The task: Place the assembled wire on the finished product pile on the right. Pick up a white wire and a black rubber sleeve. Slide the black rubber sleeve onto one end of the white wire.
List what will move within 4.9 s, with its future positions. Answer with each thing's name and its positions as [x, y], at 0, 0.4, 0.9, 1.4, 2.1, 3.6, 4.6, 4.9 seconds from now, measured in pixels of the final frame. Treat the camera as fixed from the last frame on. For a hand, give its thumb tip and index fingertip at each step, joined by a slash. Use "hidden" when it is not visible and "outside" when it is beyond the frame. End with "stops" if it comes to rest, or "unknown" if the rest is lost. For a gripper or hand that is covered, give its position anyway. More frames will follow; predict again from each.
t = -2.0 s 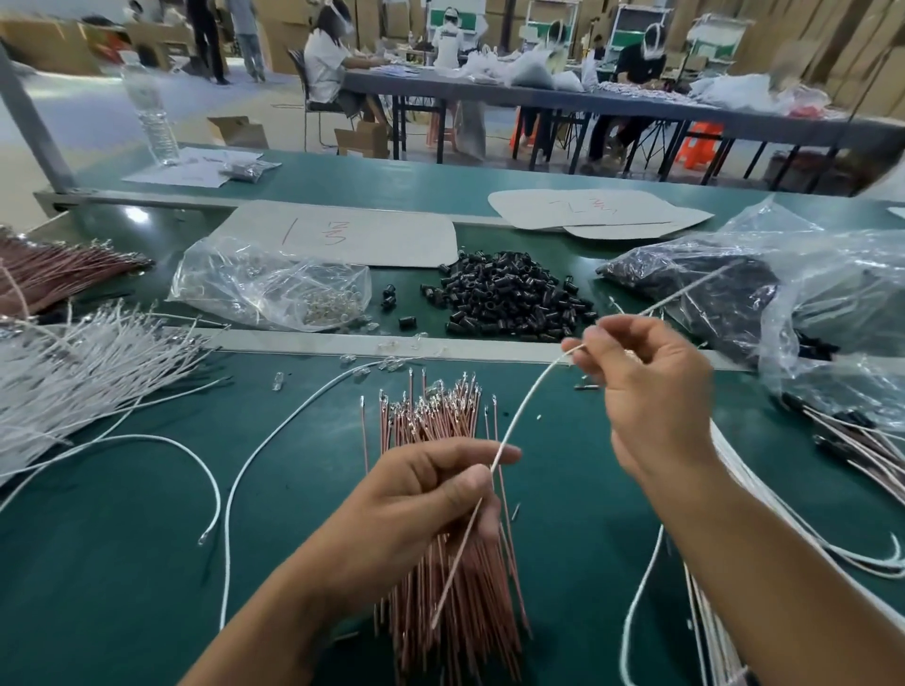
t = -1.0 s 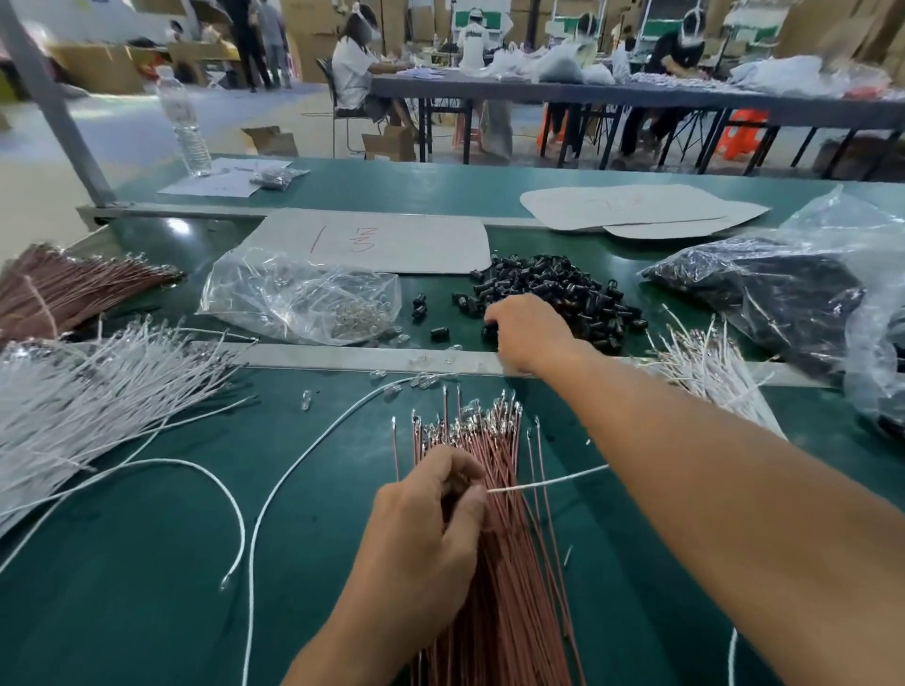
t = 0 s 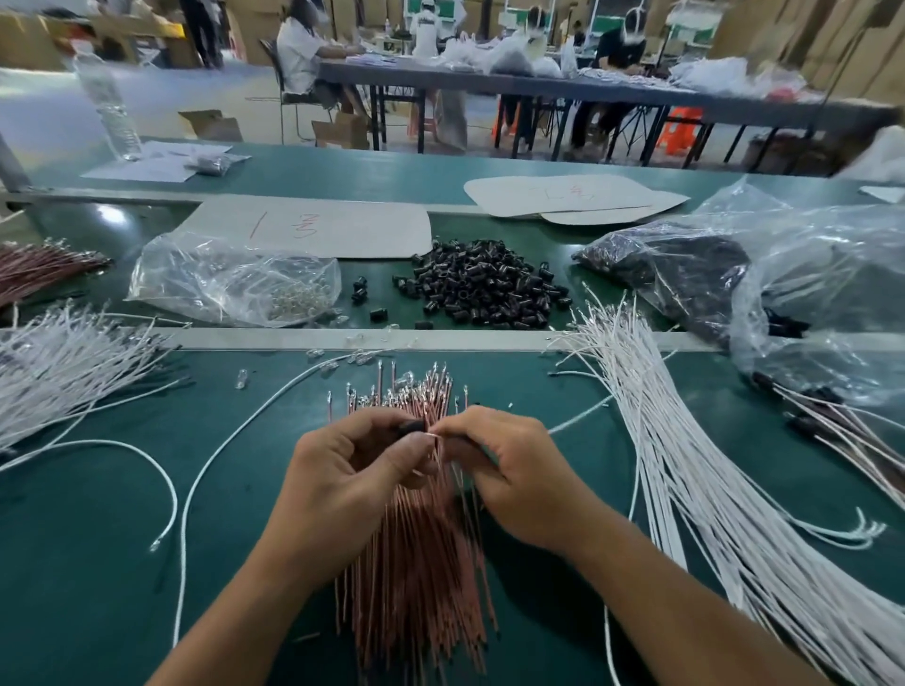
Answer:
white wire: [573, 420] [589, 427] [590, 429] [593, 437] [585, 438] [255, 511] [276, 503] [271, 505]
black rubber sleeve: [412, 427] [406, 437] [420, 453] [428, 454] [440, 457] [387, 437] [420, 452] [422, 447]
reddish-brown wire: hidden hidden hidden hidden hidden [522, 374] [581, 470] [581, 466]
left hand: [427, 440]/[427, 425] [409, 450]/[417, 429] [423, 465]/[435, 440] [428, 470]/[422, 444] [424, 465]/[427, 461] [394, 448]/[405, 426] [417, 465]/[432, 443] [412, 455]/[430, 427]
right hand: [444, 440]/[430, 427] [456, 437]/[448, 439] [449, 448]/[444, 449] [448, 453]/[440, 452] [441, 459]/[436, 444] [538, 381]/[532, 380] [452, 437]/[451, 442] [459, 435]/[442, 421]

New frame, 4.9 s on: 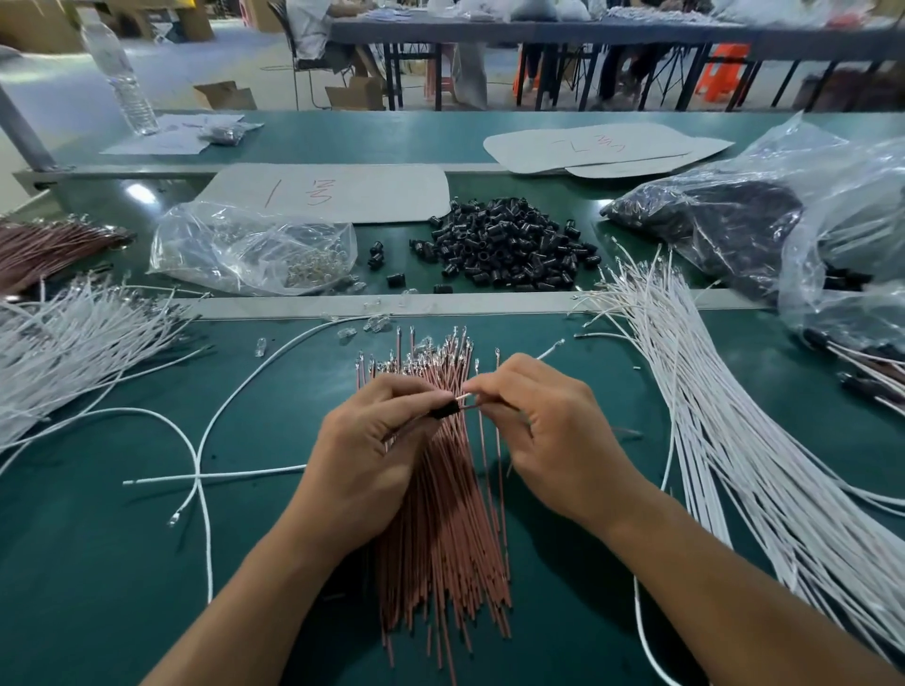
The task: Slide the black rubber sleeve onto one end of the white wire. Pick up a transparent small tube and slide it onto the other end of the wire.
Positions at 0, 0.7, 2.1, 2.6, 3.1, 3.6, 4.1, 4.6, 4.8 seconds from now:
white wire: [294, 468] [284, 466] [237, 458] [220, 456] [210, 459] [237, 457] [243, 455] [252, 444] [247, 453]
black rubber sleeve: [444, 410] [479, 401] hidden hidden hidden hidden hidden hidden hidden
reddish-brown wire: [614, 429] [447, 407] [292, 482] [298, 467] [293, 481] [305, 479] [309, 477] [311, 468] [308, 475]
small transparent tube: hidden hidden hidden hidden [381, 324] [470, 417] [458, 423] [476, 397] [471, 409]
left hand: [435, 419]/[453, 390] [417, 418]/[432, 347] [441, 424]/[457, 409] [442, 417]/[457, 410] [444, 416]/[444, 416] [439, 416]/[447, 427] [438, 408]/[444, 416] [455, 419]/[468, 407] [453, 424]/[466, 413]
right hand: [483, 398]/[465, 384] [488, 403]/[481, 396] [476, 411]/[467, 395] [400, 314]/[394, 310] [374, 321]/[375, 307] [479, 417]/[465, 395] [462, 422]/[459, 428] [483, 402]/[474, 391] [481, 412]/[470, 400]

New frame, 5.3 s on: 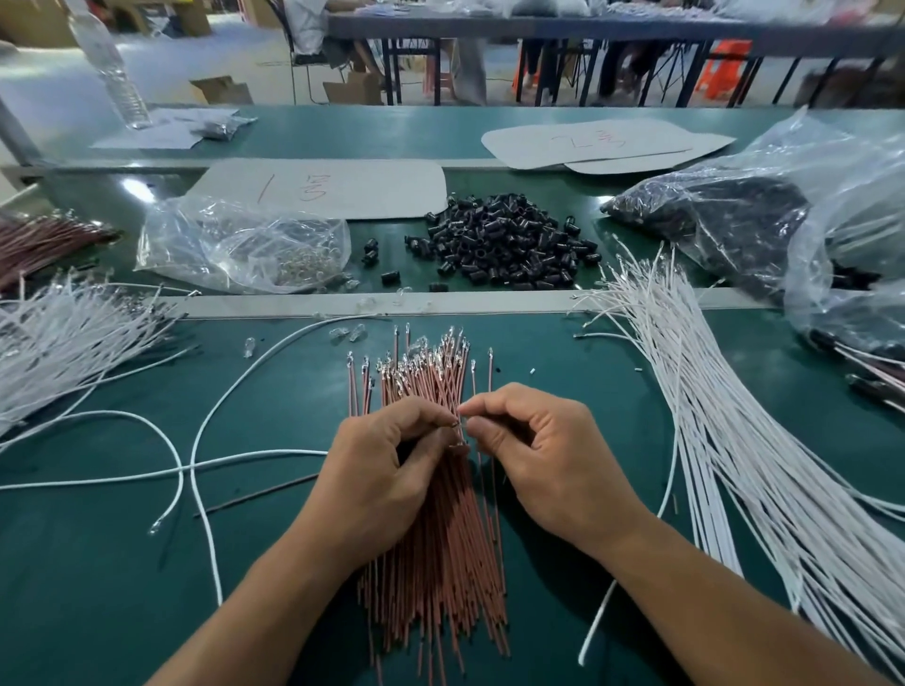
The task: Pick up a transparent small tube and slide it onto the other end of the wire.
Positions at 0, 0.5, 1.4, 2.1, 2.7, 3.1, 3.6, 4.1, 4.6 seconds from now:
white wire: [215, 461] [213, 462] [244, 453] [220, 457] stops
reddish-brown wire: [290, 484] [289, 484] [300, 477] [292, 485] [294, 484] [294, 481] [298, 480] [302, 477] [306, 472]

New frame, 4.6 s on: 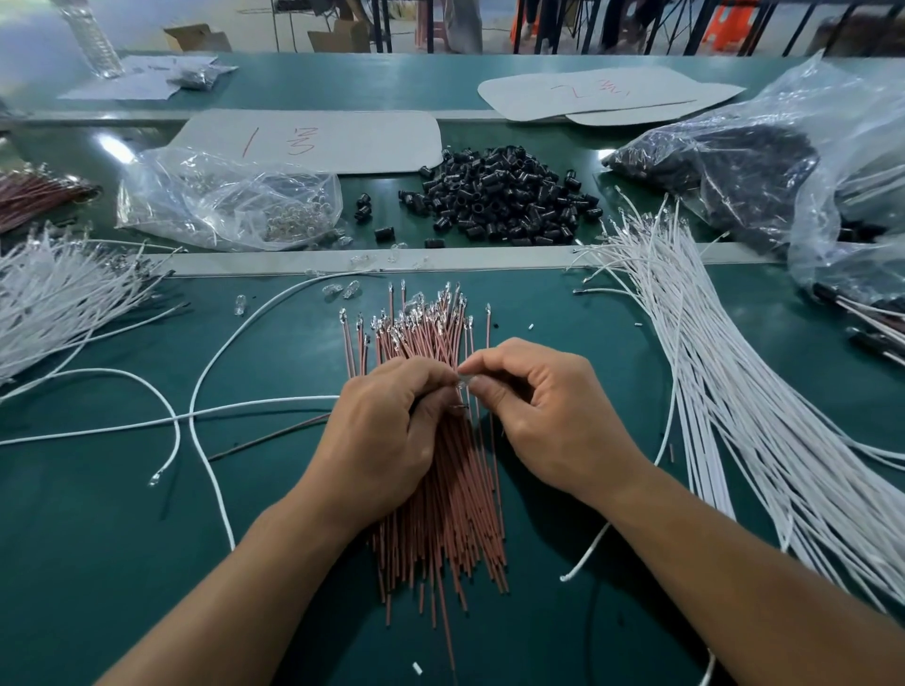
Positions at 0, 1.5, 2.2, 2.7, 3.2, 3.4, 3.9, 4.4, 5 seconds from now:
white wire: [215, 410] [212, 431] [214, 437] [217, 438] [220, 439] [225, 436] [216, 438] [223, 432] [217, 425]
black rubber sleeve: hidden [441, 391] [442, 395] [446, 398] [446, 399] [449, 400] [447, 404] [443, 415] [446, 393]
reddish-brown wire: [303, 426] [292, 463] hidden hidden hidden hidden hidden hidden hidden
small transparent tube: [462, 385] [453, 328] [448, 330] [450, 335] [454, 338] [457, 341] [460, 344] [479, 375] [479, 373]
left hand: [448, 386]/[461, 383] [451, 355]/[458, 343] [448, 354]/[452, 346] [449, 359]/[453, 352] [452, 365]/[455, 356] [455, 367]/[459, 357] [462, 361]/[459, 355] [461, 387]/[474, 380] [458, 416]/[467, 383]
right hand: [470, 381]/[459, 372] [467, 351]/[481, 329] [456, 367]/[453, 351] [454, 365]/[453, 356] [456, 370]/[455, 363] [459, 371]/[456, 363] [453, 373]/[451, 371] [476, 395]/[457, 359] [490, 378]/[479, 372]

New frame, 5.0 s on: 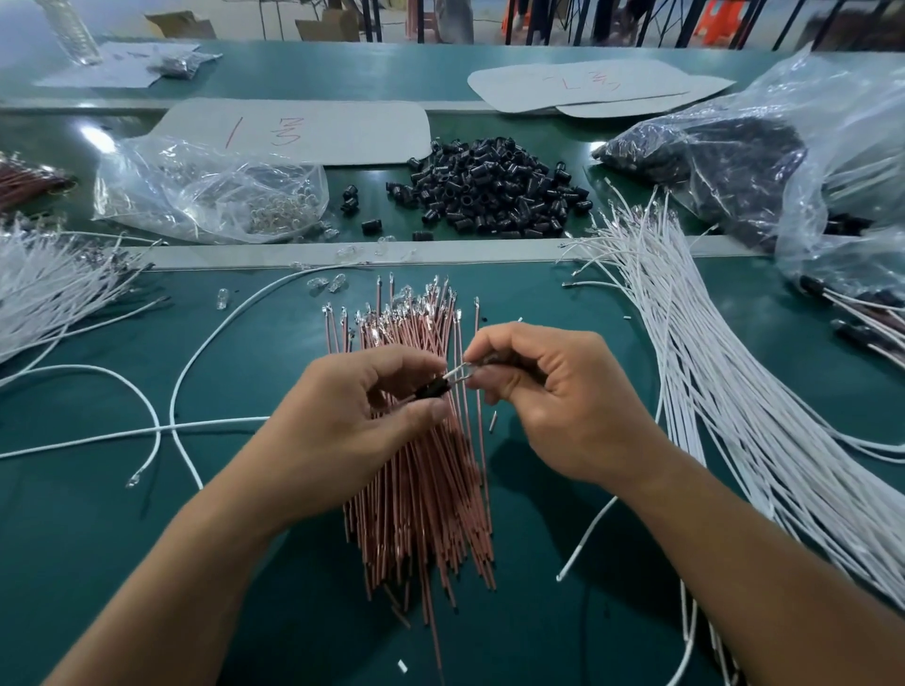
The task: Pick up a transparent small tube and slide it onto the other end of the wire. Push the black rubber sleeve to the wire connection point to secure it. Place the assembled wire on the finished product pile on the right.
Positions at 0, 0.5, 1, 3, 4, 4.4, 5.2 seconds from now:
white wire: [195, 424] [199, 429] [189, 431] outside hidden hidden hidden
black rubber sleeve: [433, 389] [447, 383] [450, 375] outside hidden hidden hidden
white wire: [659, 403] [659, 403] [659, 403] [659, 403] [664, 434] [539, 137] [572, 280]
left hand: [445, 413]/[454, 379] [450, 393]/[464, 402] [454, 383]/[462, 384] [417, 363]/[407, 391] [414, 357]/[403, 385] [406, 333]/[384, 272] [373, 349]/[393, 342]
right hand: [479, 374]/[467, 368] [469, 374]/[463, 374] [476, 368]/[459, 347] [899, 247]/outside [628, 445]/[640, 459] [576, 137]/[541, 129] [614, 269]/[616, 290]

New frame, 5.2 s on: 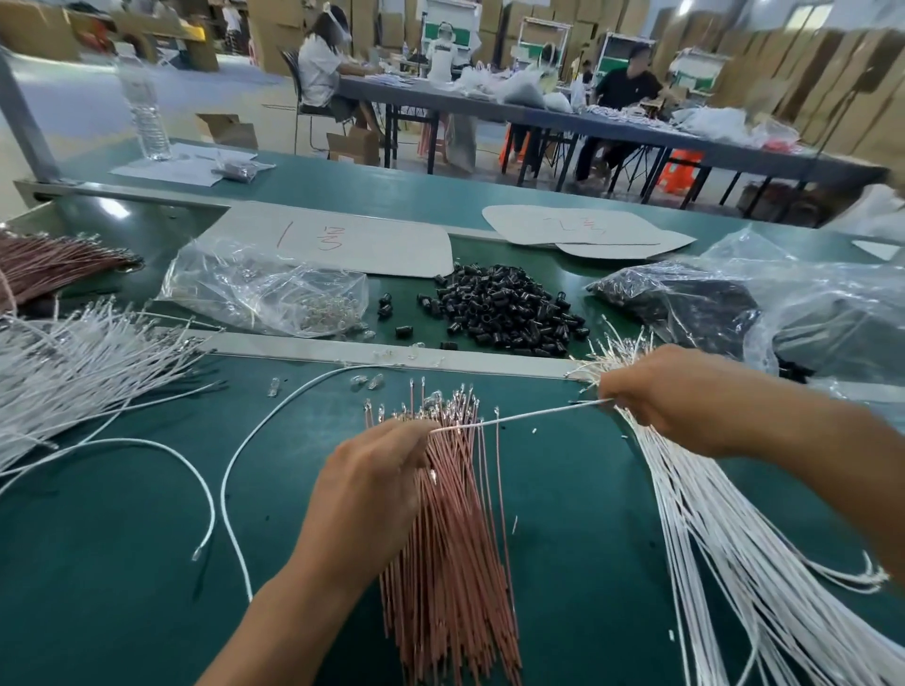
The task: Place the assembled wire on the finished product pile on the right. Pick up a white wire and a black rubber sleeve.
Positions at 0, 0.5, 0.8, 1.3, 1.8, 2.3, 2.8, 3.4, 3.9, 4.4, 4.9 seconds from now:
white wire: [587, 405] [580, 419] [549, 407] [562, 421] [615, 435] [630, 429] [643, 438] [640, 439] [643, 451] [633, 438] [642, 450]
black rubber sleeve: hidden hidden hidden [522, 343] [477, 478] [489, 547] [487, 539] [489, 477] [496, 482] [499, 477] [493, 475]
left hand: [416, 445]/[434, 441] [427, 446]/[431, 465] [439, 444]/[434, 458] [437, 451]/[435, 470] [467, 472]/[460, 484] [444, 460]/[444, 497] [524, 554]/[497, 543] [492, 493]/[492, 460] [494, 497]/[500, 465] [499, 490]/[488, 454] [493, 484]/[482, 447]
right hand: [617, 395]/[619, 413] [538, 352]/[539, 360] [529, 342]/[535, 346] [524, 351]/[522, 344] [465, 483]/[463, 488] [500, 479]/[498, 471] [525, 468]/[514, 468] [516, 481]/[505, 481] [512, 482]/[511, 489] [517, 480]/[519, 486] [515, 482]/[500, 475]

